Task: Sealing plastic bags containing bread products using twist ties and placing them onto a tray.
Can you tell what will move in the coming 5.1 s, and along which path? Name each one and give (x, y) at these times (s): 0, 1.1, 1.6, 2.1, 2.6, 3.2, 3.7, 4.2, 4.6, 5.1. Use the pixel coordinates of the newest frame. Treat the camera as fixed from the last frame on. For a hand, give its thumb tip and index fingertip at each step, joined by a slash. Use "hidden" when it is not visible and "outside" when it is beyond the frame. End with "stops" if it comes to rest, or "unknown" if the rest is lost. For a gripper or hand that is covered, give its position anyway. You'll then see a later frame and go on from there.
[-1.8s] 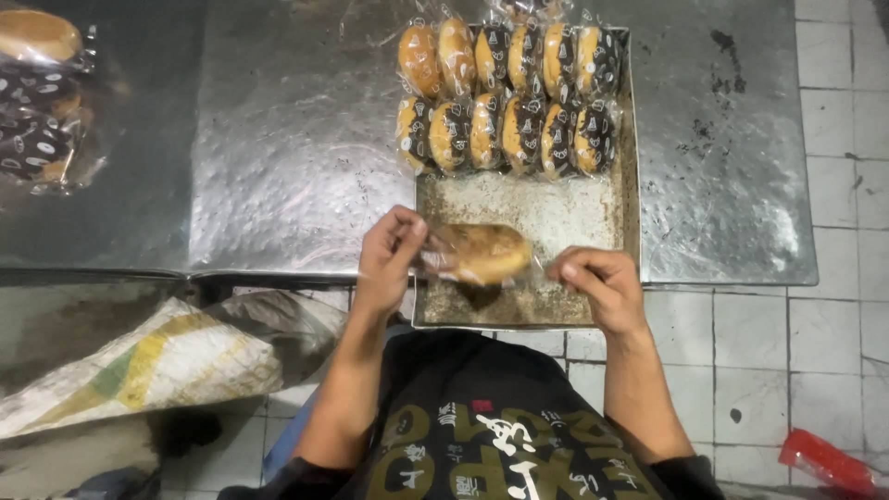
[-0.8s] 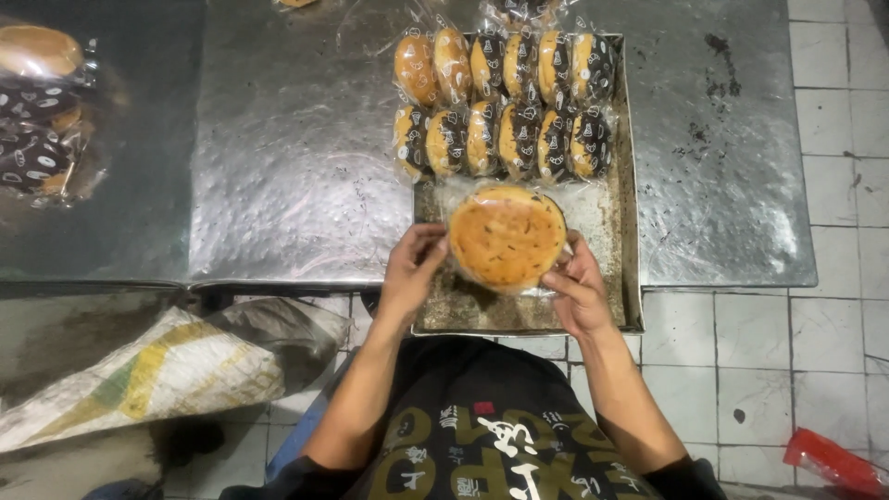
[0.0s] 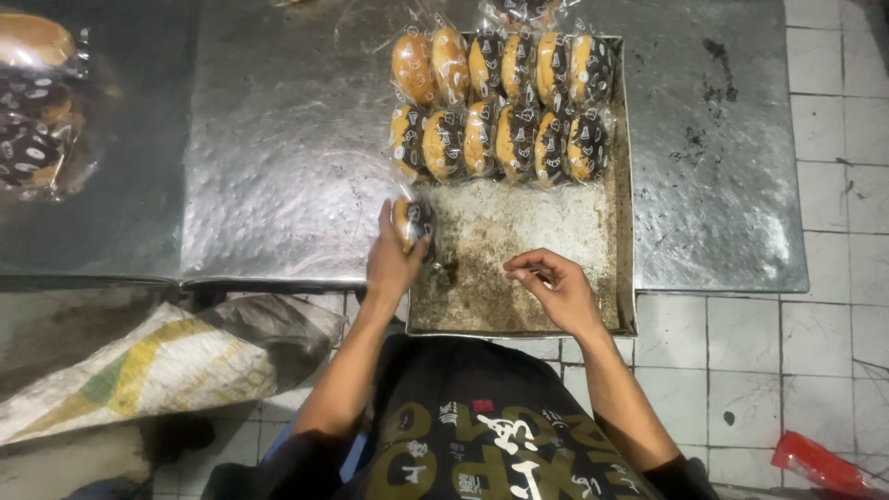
bagged chocolate-topped bun: (28, 150) (28, 150) (26, 156) (48, 137) (282, 150) (535, 269) (553, 288) (538, 314) (546, 333) (512, 264)
left hand: (439, 245)/(394, 205) (143, 211)/(123, 215) (26, 177)/(40, 220) (79, 156)/(95, 164) (318, 213)/(308, 191) (504, 303)/(511, 253) (511, 265)/(530, 236) (538, 275)/(534, 263) (546, 308)/(535, 294) (473, 234)/(467, 240)
right hand: (516, 273)/(510, 262) (369, 212)/(362, 202) (267, 209)/(269, 202) (256, 212)/(259, 206) (336, 223)/(360, 189) (530, 295)/(567, 209) (544, 305)/(559, 223) (558, 276)/(551, 280) (568, 321)/(566, 309) (694, 253)/(746, 183)

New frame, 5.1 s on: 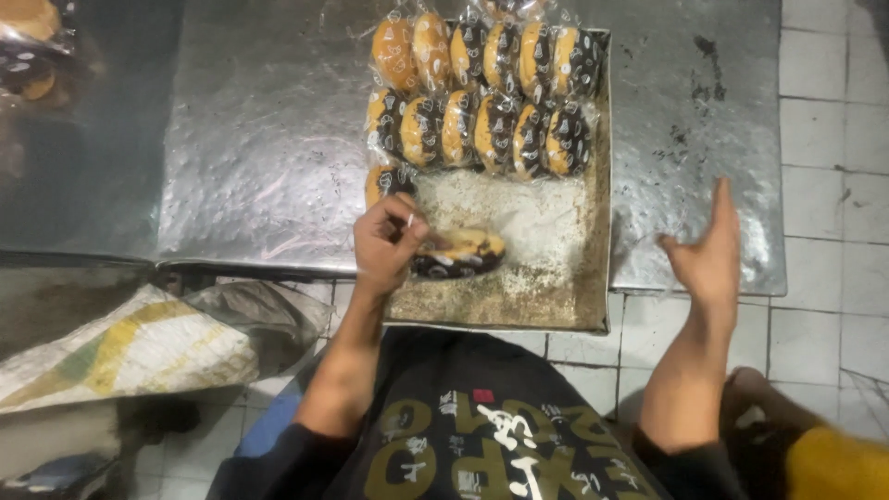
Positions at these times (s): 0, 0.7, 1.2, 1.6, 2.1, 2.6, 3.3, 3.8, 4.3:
bagged chocolate-topped bun: (457, 253) (505, 244) (511, 230) (515, 226) (452, 227) (448, 207) (427, 209) stops
left hand: (428, 223)/(424, 229) (449, 197)/(452, 211) (445, 202)/(438, 210) (460, 234)/(450, 216) (470, 232)/(451, 214) (408, 224)/(409, 203) (204, 180)/(204, 173) (49, 133)/(63, 134) (1, 70)/(34, 83)
right hand: (660, 253)/(715, 185) (563, 243)/(571, 256) (586, 246)/(608, 249) (546, 253)/(542, 225) (503, 264)/(515, 225) (427, 235)/(463, 189) (459, 213)/(479, 191) (475, 205)/(484, 188) (468, 196)/(486, 185)

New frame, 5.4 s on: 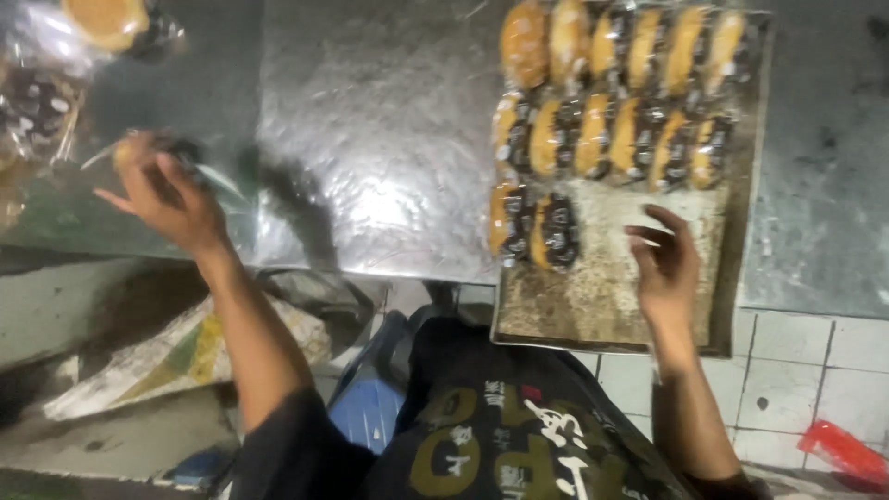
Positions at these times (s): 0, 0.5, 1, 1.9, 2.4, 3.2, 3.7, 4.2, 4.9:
bagged chocolate-topped bun: (156, 160) (673, 306) (679, 322) (715, 362) (720, 367) (709, 331) (705, 353) (670, 260) (599, 226)
left hand: (159, 163)/(159, 157) (650, 285)/(637, 289) (780, 301)/(764, 256) (680, 288)/(673, 283) (698, 323)/(689, 312) (636, 287)/(632, 285) (632, 228)/(623, 230) (606, 274)/(594, 253) (345, 219)/(334, 208)
right hand: (633, 239)/(646, 214) (706, 247)/(658, 193) (678, 331)/(675, 251) (778, 289)/(716, 306) (782, 341)/(787, 335) (838, 307)/(869, 284) (802, 262)/(784, 273) (674, 289)/(664, 257) (601, 258)/(632, 207)

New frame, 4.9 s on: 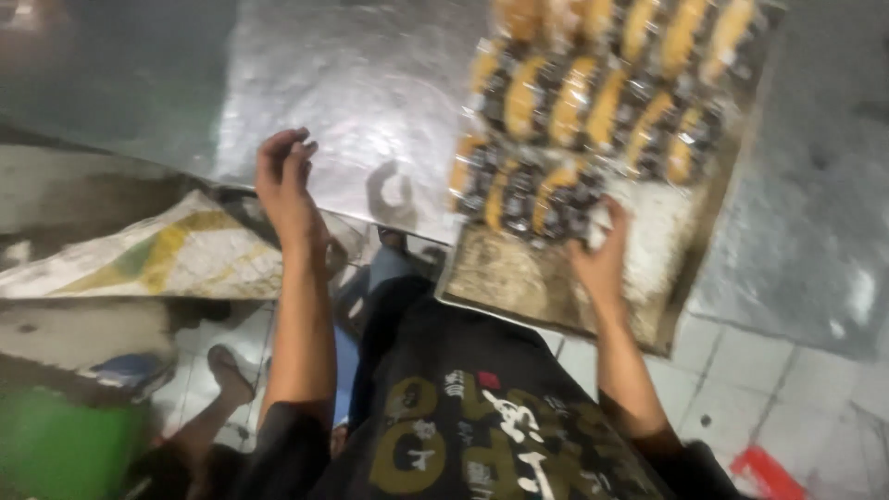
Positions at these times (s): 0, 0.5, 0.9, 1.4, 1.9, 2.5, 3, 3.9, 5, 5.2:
bagged chocolate-topped bun: outside outside outside (195, 74) (392, 187) (536, 313) (574, 268) (620, 288) (608, 227) (605, 217)
left hand: (304, 142)/(295, 129) (93, 70)/(87, 66) (11, 12)/(31, 17) (149, 4)/(155, 10) (362, 108)/(376, 131) (576, 319)/(575, 301) (543, 249)/(523, 241) (579, 262)/(575, 249) (220, 67)/(226, 67) (164, 3)/(171, 8)
right hand: (566, 239)/(606, 192) (627, 216)/(643, 204) (574, 190)/(585, 169) (284, 112)/(303, 32) (477, 173)/(476, 178) (567, 326)/(563, 314) (656, 309)/(689, 229) (636, 322)/(628, 270) (596, 198)/(558, 172) (386, 201)/(404, 169)

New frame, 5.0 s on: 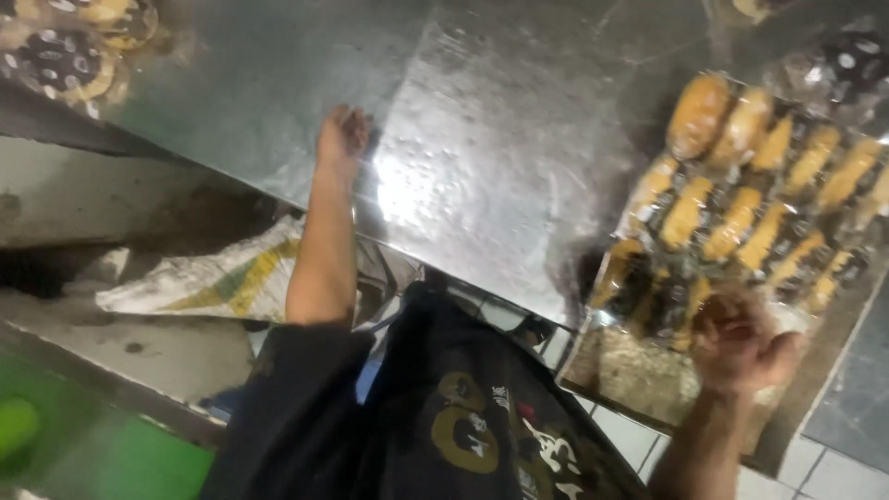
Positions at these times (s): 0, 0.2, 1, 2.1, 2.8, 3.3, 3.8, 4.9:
bagged chocolate-topped bun: hidden hidden outside (720, 400) (732, 458) (740, 442) (760, 347) (719, 310)
left hand: (350, 110)/(353, 109) (308, 44)/(313, 48) outside (746, 367)/(751, 360) (732, 388)/(729, 395) (792, 377)/(786, 377) (748, 374)/(747, 357) (345, 137)/(339, 130)
right hand: (793, 334)/(738, 294) (537, 283)/(547, 250) (510, 250)/(528, 223) (715, 412)/(730, 349) outside (869, 432)/(835, 425) (786, 403)/(783, 368) (694, 310)/(709, 277)

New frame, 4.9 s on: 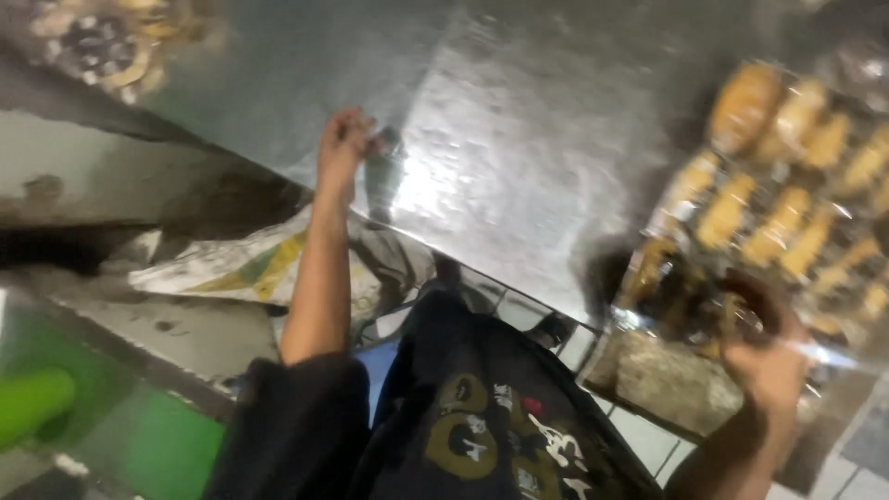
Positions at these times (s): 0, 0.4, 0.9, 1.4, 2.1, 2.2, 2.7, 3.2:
bagged chocolate-topped bun: (750, 312) (765, 322) (785, 334) (807, 347) stops
bagged chocolate-topped bun: outside outside outside (265, 9) (565, 283) (614, 310) (766, 465) (780, 456)
left hand: (366, 122)/(360, 115) (140, 20)/(156, 34) (125, 4)/(118, 7) (235, 1)/outside (588, 220)/(589, 231) (633, 243)/(632, 257) (797, 429)/(794, 412) (748, 364)/(741, 367)
right hand: (723, 311)/(741, 277) (572, 250)/(571, 216) (485, 178)/(492, 156) (460, 171)/(475, 134) (576, 304)/(600, 237) (632, 312)/(650, 255) (781, 411)/(755, 404) outside

